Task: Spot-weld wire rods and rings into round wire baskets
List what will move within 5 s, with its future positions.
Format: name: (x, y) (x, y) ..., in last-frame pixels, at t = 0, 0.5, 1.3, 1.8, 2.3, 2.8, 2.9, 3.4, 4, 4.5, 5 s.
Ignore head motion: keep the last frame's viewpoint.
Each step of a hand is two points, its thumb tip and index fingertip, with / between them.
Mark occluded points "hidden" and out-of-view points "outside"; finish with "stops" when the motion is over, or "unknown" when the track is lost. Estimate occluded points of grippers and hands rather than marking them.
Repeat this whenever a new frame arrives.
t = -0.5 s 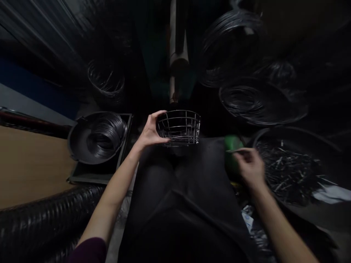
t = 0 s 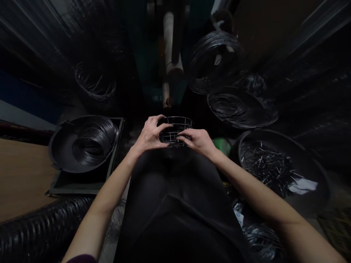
round wire basket: (175, 131) (171, 122) (169, 121) (167, 112) (165, 110) (164, 124) (167, 127) (172, 124) (174, 124) (172, 120) (170, 119)
short wire rod: (177, 137) (170, 124) (177, 117) hidden hidden hidden hidden hidden hidden hidden hidden
short wire rod: hidden hidden hidden hidden (199, 145) (180, 138) (168, 133) (171, 132) (171, 126) (170, 120) hidden
left hand: (169, 143)/(171, 126) (165, 133)/(164, 114) (165, 125)/(162, 106) (164, 114)/(159, 92) (154, 122)/(142, 100) (159, 135)/(154, 114) (163, 137)/(162, 118) (167, 135)/(164, 116) (167, 133)/(165, 118) (167, 128)/(165, 111) (167, 124)/(162, 106)
right hand: (177, 138)/(176, 136) (176, 129)/(171, 127) (178, 120)/(177, 117) (177, 109)/(178, 108) (204, 139)/(199, 148) (178, 141)/(178, 138) (169, 133)/(170, 134) (173, 137)/(171, 132) (178, 132)/(169, 126) (176, 125)/(170, 121) (174, 121)/(170, 118)

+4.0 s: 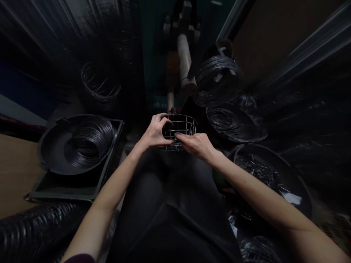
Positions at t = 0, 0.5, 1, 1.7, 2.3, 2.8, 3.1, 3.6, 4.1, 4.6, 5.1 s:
round wire basket: (179, 132) (177, 128) (176, 127) (173, 119) (171, 116) (169, 111) (171, 109) (171, 125) (181, 138) (177, 136) (177, 128)
short wire rod: hidden hidden hidden hidden hidden hidden hidden (260, 168) (209, 157) (174, 137) (175, 129)
left hand: (172, 140)/(171, 125) (171, 135)/(171, 119) (172, 131)/(169, 114) (170, 119)/(168, 99) (170, 116)/(163, 91) (156, 131)/(150, 106) (159, 129)/(154, 106) (157, 135)/(145, 112) (174, 148)/(174, 131) (170, 145)/(171, 129) (171, 137)/(171, 120)
right hand: (182, 140)/(174, 134) (181, 133)/(175, 129) (179, 129)/(175, 125) (181, 116)/(183, 114) (206, 128)/(207, 127) (235, 168)/(237, 169) (246, 165)/(246, 165) (255, 162)/(255, 164) (203, 160)/(203, 159) (179, 146)/(174, 137) (179, 135)/(174, 130)

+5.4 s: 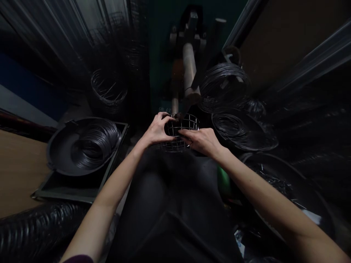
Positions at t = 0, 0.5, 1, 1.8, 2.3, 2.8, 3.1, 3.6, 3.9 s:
round wire basket: (180, 132) (176, 129) (177, 123) (173, 142) (181, 137) (179, 135) (180, 133) (178, 132) (177, 126)
short wire rod: hidden hidden hidden (176, 149) (178, 139) (179, 135) (180, 133) hidden hidden
left hand: (174, 138)/(174, 121) (173, 130)/(172, 115) (172, 124)/(169, 103) (168, 149)/(169, 135) (173, 145)/(175, 130) (174, 141)/(175, 125) (174, 139)/(176, 123) (174, 133)/(173, 118) (175, 127)/(172, 110)
right hand: (183, 136)/(178, 131) (187, 128)/(188, 126) (198, 118)/(195, 120) (178, 149)/(177, 149) (184, 145)/(179, 143) (183, 139)/(180, 137) (184, 138)/(180, 136) (187, 132)/(185, 131) (188, 125)/(185, 124)

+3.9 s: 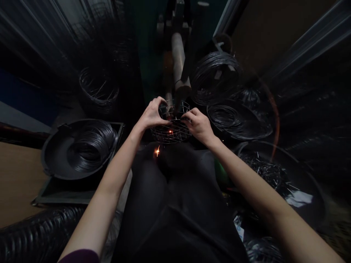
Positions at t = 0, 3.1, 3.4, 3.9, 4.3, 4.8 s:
left hand: (170, 124)/(166, 107) (132, 174)/(135, 168) (158, 165)/(159, 166) stops

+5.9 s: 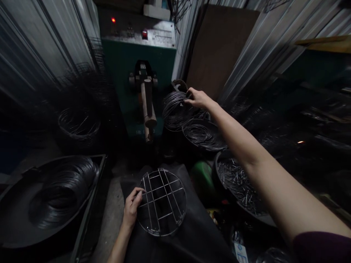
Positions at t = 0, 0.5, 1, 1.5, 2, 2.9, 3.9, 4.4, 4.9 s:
round wire grid base: (161, 202) (162, 201) (162, 202) (161, 201) (156, 206) (162, 201) (156, 194) stops
wire ring: hidden hidden hidden hidden (166, 163) (161, 200) (155, 194) stops
left hand: (142, 192)/(144, 194) (142, 192)/(144, 194) (142, 192)/(144, 194) (142, 191)/(145, 193) (138, 180)/(142, 164) (139, 206)/(134, 195) (87, 200)/(87, 196) (77, 197)/(73, 200) (82, 199)/(78, 199)
right hand: (186, 102)/(185, 96) (187, 105)/(186, 101) (188, 100)/(186, 96) (185, 102)/(185, 96) (172, 140)/(168, 139) (173, 177)/(168, 171) unknown

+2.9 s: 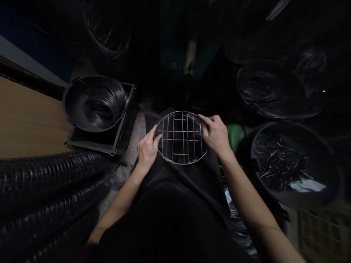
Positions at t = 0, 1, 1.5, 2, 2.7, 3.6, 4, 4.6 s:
round wire grid base: (182, 139) (179, 131) stops
wire ring: (182, 137) (177, 131) (177, 131) (177, 131) (177, 131) (180, 133) stops
wire ring: hidden hidden hidden hidden (69, 105) (182, 130) stops
left hand: (160, 135)/(156, 125) (118, 117)/(118, 114) (111, 114)/(109, 115) (115, 116)/(112, 116) (73, 107)/(75, 108) (163, 110)/(167, 107) (163, 111)/(167, 109) (167, 115)/(170, 113)

